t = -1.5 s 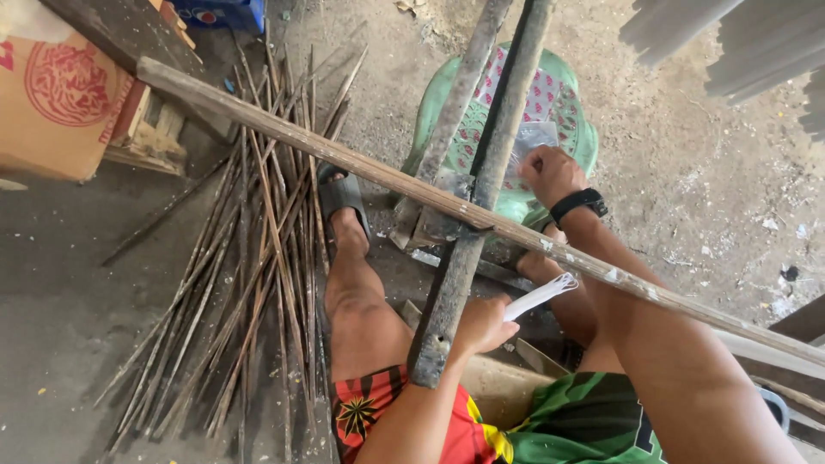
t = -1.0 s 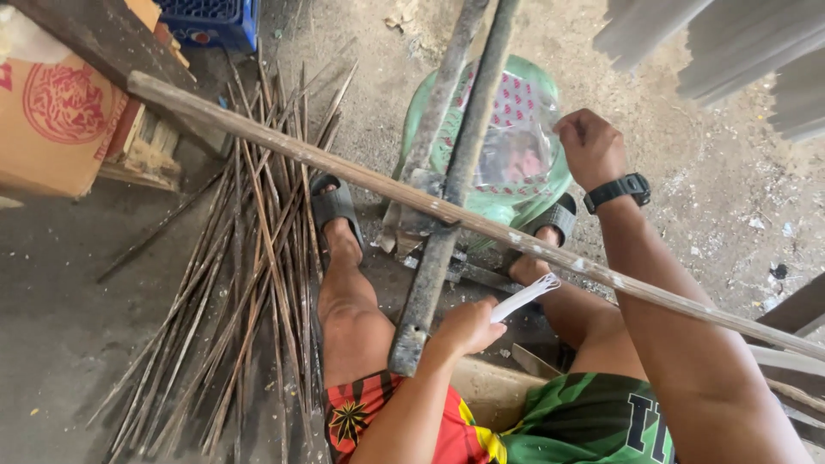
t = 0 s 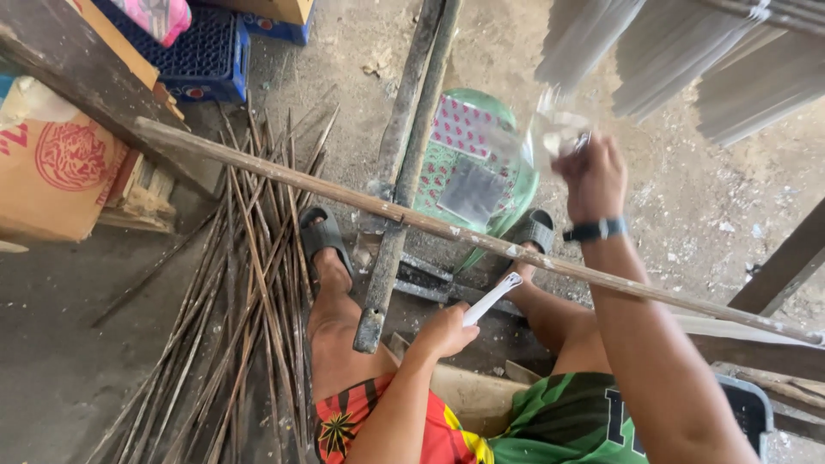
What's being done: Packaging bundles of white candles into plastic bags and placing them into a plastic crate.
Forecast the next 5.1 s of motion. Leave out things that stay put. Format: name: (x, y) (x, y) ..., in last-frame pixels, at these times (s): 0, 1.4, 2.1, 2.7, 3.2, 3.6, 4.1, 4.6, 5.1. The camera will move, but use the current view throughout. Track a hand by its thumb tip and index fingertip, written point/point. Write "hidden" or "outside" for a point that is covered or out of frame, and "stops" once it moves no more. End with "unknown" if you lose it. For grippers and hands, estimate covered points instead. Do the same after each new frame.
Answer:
bundle of white candles: (478, 309) (441, 380) (470, 430) outside (572, 442) (588, 445) (568, 450) (554, 462) (518, 420)
clear plastic bag: (548, 129) outside (586, 448) outside (601, 462) (623, 450) (614, 426) (680, 397) (595, 380)
left hand: (479, 332)/(471, 318) (470, 398)/(462, 399) (508, 440)/(495, 432) outside outside outside outside outside (532, 456)/(529, 435)
right hand: (591, 137)/(585, 143) outside outside/(635, 439) (598, 456)/outside outside outside/(616, 460) (628, 440)/(624, 434) (630, 441)/(622, 421) outside

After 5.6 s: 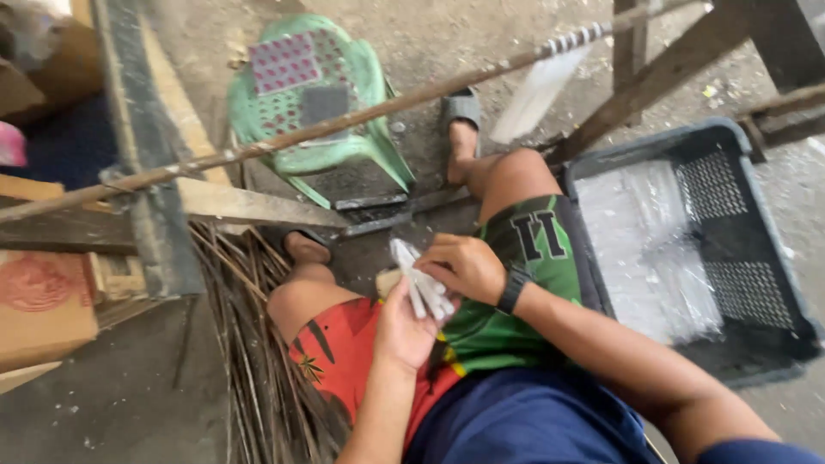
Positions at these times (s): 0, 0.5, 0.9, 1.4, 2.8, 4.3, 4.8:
bundle of white candles: (423, 284) (440, 269) (502, 284) (540, 256) (657, 288) (643, 302) (629, 282)
clear plastic bag: (415, 271) (436, 252) (502, 282) (538, 262) (655, 289) (643, 302) (629, 282)
left hand: (411, 269)/(427, 276) (424, 300)/(433, 279) (476, 329)/(461, 278) (506, 321)/(485, 289) (558, 300)/(542, 271) (544, 278)/(537, 266) (526, 280)/(519, 272)
right hand: (420, 265)/(421, 267) (433, 355)/(422, 344) (506, 269)/(488, 254) (531, 250)/(518, 230) (655, 282)/(643, 271) (648, 320)/(628, 315) (632, 286)/(630, 287)

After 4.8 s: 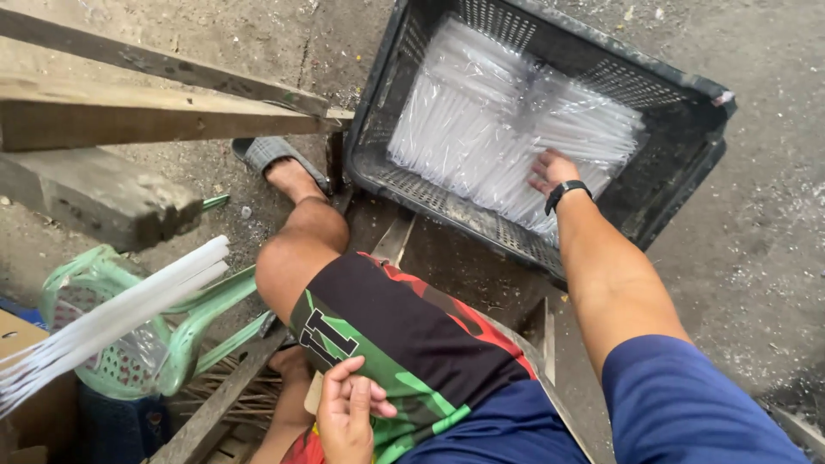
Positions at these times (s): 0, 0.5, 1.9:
left hand: (360, 380)/(359, 361) (356, 369)/(360, 359) outside
right hand: (542, 153)/(546, 148) (540, 141)/(546, 136) outside

